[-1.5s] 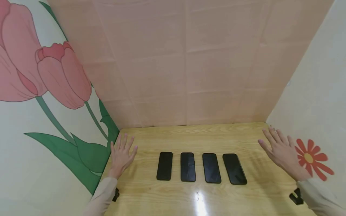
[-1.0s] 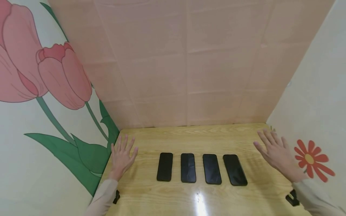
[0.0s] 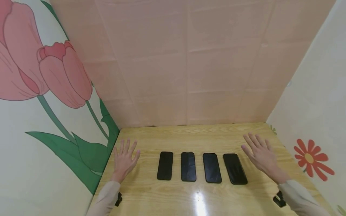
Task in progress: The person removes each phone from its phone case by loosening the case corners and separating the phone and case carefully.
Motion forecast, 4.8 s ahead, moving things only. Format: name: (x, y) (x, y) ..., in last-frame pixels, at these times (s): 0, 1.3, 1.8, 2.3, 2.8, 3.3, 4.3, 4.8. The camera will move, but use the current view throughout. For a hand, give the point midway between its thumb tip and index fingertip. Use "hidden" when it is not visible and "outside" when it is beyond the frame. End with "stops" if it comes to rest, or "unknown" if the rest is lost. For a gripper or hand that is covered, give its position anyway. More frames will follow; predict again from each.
left hand: (144, 147) (147, 149) (150, 150) (152, 152) (156, 154) (157, 155) (163, 162) (166, 165)
right hand: (250, 142) (235, 145) (229, 146) (224, 147) (221, 149) (217, 151) (212, 154) (212, 156)

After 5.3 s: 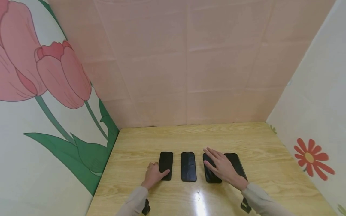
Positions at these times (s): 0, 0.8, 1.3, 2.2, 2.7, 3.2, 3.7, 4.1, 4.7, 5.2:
black smartphone: (165, 166) (166, 166) (167, 165) (166, 165) (167, 160) (173, 157) (179, 155) (186, 156) (189, 158) (191, 157)
black phone case: (165, 166) (166, 166) (167, 165) (166, 165) (167, 160) (173, 157) (179, 155) (186, 156) (189, 158) (191, 157)
left hand: (170, 168) (169, 168) (171, 168) (169, 165) (172, 161) (178, 158) (184, 157) (190, 158) (194, 157) (198, 156)
right hand: (211, 157) (209, 160) (206, 162) (206, 164) (204, 163) (201, 158) (200, 148) (200, 143) (199, 144) (202, 143)

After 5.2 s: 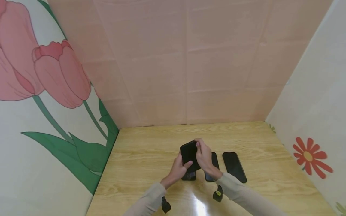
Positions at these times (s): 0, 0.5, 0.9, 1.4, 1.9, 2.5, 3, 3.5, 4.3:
black smartphone: (190, 156) (191, 157) (189, 157) (188, 154) (183, 147) (187, 149) (187, 149) (185, 150) (183, 150)
black phone case: (190, 156) (191, 157) (189, 157) (188, 154) (183, 147) (187, 149) (187, 149) (185, 150) (183, 150)
left hand: (197, 155) (198, 156) (195, 155) (192, 152) (189, 147) (192, 148) (192, 148) (190, 149) (188, 150)
right hand: (201, 142) (203, 144) (201, 143) (200, 145) (198, 151) (203, 150) (204, 151) (200, 153) (200, 153)

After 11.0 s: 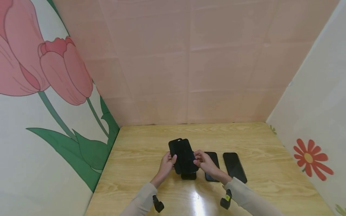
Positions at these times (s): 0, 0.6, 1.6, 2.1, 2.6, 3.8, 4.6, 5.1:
black smartphone: (186, 156) (186, 154) (187, 143) (187, 138) (187, 138) stops
black phone case: (178, 157) (174, 158) (168, 162) (169, 163) (169, 164) (172, 164) (170, 166) (171, 167)
left hand: (183, 154) (179, 155) (171, 159) stops
right hand: (200, 158) (200, 156) (199, 145) (198, 141) (198, 140) (200, 141) stops

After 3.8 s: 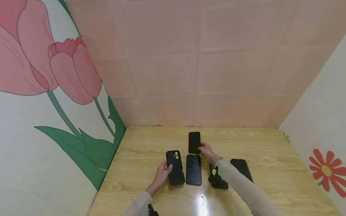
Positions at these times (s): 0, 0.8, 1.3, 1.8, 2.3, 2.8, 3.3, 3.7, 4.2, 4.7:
right hand: (206, 145) (205, 146) (206, 147) (206, 150) (208, 155) (209, 157) (208, 157) (208, 158) (207, 159) (206, 160)

